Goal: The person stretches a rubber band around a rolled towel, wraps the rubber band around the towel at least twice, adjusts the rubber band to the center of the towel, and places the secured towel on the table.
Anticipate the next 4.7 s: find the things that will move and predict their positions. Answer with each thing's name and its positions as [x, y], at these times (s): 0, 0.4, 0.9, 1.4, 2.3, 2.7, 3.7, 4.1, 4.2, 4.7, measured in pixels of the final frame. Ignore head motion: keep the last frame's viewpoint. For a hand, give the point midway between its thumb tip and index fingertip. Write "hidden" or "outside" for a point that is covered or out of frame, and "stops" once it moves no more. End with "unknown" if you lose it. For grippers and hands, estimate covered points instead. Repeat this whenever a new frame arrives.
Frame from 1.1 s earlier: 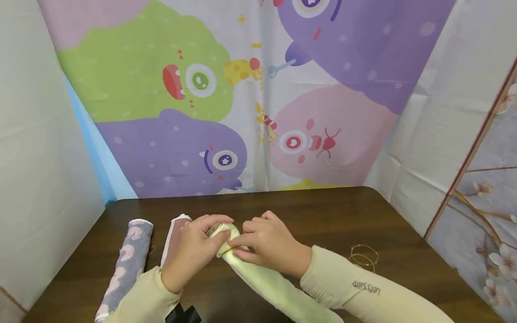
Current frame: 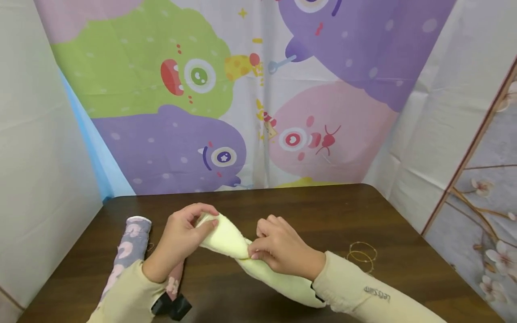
yellow rubber band: [245, 257] [246, 251] [240, 253] [235, 259] [237, 253] [235, 250] [244, 259] [254, 257] [256, 256] [259, 257]
left hand: [217, 214] [226, 232] [228, 237] [229, 246] [229, 234] [221, 222] [209, 214] [225, 226] [228, 231] [233, 245]
right hand: [250, 255] [251, 243] [248, 240] [239, 249] [242, 244] [241, 246] [253, 258] [258, 250] [260, 247] [262, 242]

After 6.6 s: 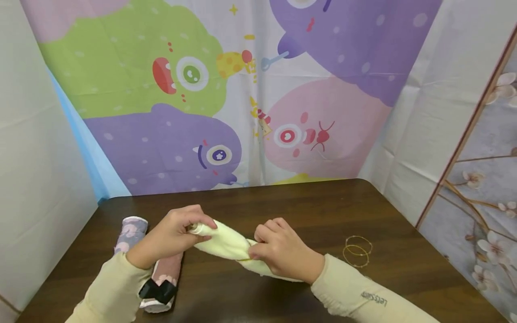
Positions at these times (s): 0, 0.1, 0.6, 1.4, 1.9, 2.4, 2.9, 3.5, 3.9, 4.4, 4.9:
pale yellow rolled towel: [246, 252] [246, 252] [244, 252] [263, 251] [262, 253] [265, 247] [257, 256] [240, 247] [240, 248] [233, 248] [233, 247]
yellow rubber band: [245, 259] [245, 260] [253, 262] [270, 255] [264, 255] [268, 247] [258, 258] [238, 247] [238, 248] [230, 248] [231, 248]
left hand: [214, 229] [211, 226] [199, 216] [224, 222] [218, 227] [222, 219] [229, 225] [216, 194] [212, 199] [208, 197] [212, 200]
right hand: [250, 250] [251, 251] [264, 260] [274, 245] [267, 240] [265, 234] [253, 245] [242, 244] [243, 240] [233, 239] [234, 234]

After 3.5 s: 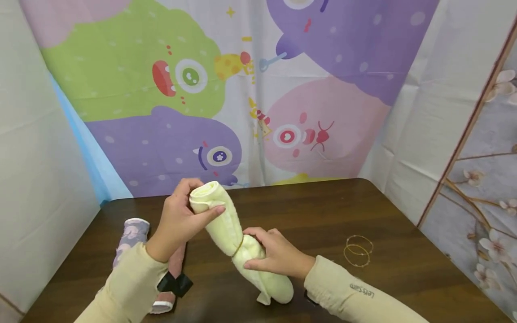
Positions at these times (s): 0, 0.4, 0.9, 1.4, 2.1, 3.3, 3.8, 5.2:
pale yellow rolled towel: [240, 248] [239, 248] [233, 249] [232, 248] [237, 245] [236, 239] [243, 245] [238, 231]
yellow rubber band: [238, 248] [237, 248] [230, 249] [231, 248] [235, 245] [248, 246] [251, 249] [239, 231]
left hand: [215, 195] [211, 201] [207, 199] [211, 202] [192, 195] [176, 204] [189, 210] [176, 204]
right hand: [242, 245] [243, 241] [233, 240] [234, 234] [241, 227] [254, 239] [255, 236] [288, 238]

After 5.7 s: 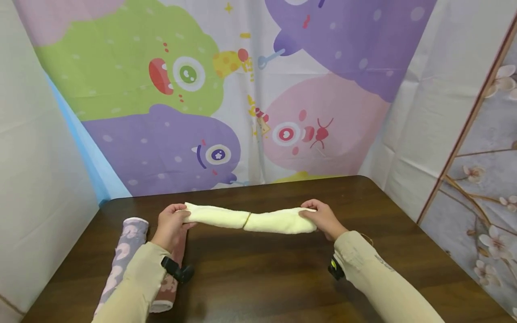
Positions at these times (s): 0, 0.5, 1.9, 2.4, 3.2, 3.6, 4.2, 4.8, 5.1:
pink floral rolled towel: [176, 256] [176, 256] [176, 256] [176, 256] [176, 256] [176, 256] [176, 256] [170, 257] [166, 258]
left hand: [191, 209] [195, 215] [202, 220] [199, 222] [165, 206] [155, 210] [170, 223] unknown
right hand: [296, 209] [294, 205] [303, 202] [305, 204] [313, 206] [332, 216] [348, 237] [357, 247] [358, 258]

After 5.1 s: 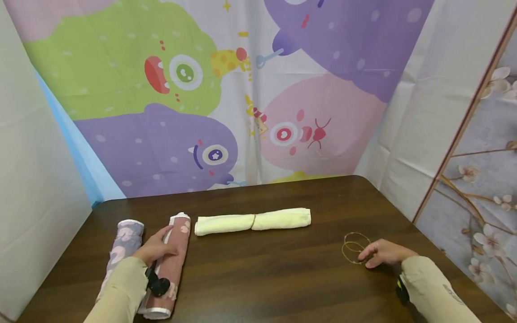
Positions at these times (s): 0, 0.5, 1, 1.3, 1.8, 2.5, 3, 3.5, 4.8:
pink floral rolled towel: [170, 265] [169, 264] [168, 264] [174, 253] hidden [226, 251] [238, 247] [245, 243] [242, 241]
yellow rubber band: [354, 252] [353, 252] [352, 251] [352, 243] [343, 242] [311, 232] [286, 223] [278, 210] [265, 212]
left hand: [177, 234] [177, 235] [176, 233] [177, 224] [192, 220] [215, 232] [230, 231] [243, 224] [250, 221]
right hand: [356, 258] [357, 259] [355, 254] [352, 237] [342, 226] [307, 216] [285, 207] [277, 197] [257, 203]

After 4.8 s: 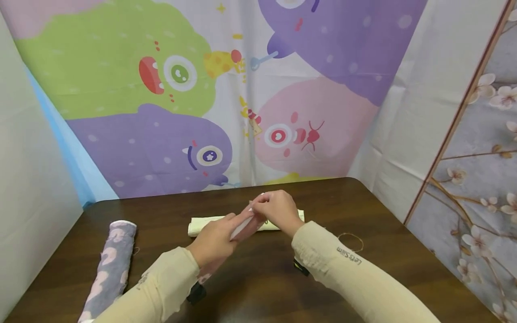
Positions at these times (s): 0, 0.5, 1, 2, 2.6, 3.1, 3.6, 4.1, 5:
yellow rubber band: [258, 213] [250, 207] [246, 205] [243, 206] [249, 204] [251, 204] [252, 204] [253, 203] [259, 202]
left hand: [243, 222] [239, 215] [240, 215] [240, 216] [242, 212] [241, 210] stops
right hand: [250, 204] [251, 206] [250, 206] [254, 209] [260, 204] [262, 205] [267, 210] [263, 207] [276, 197]

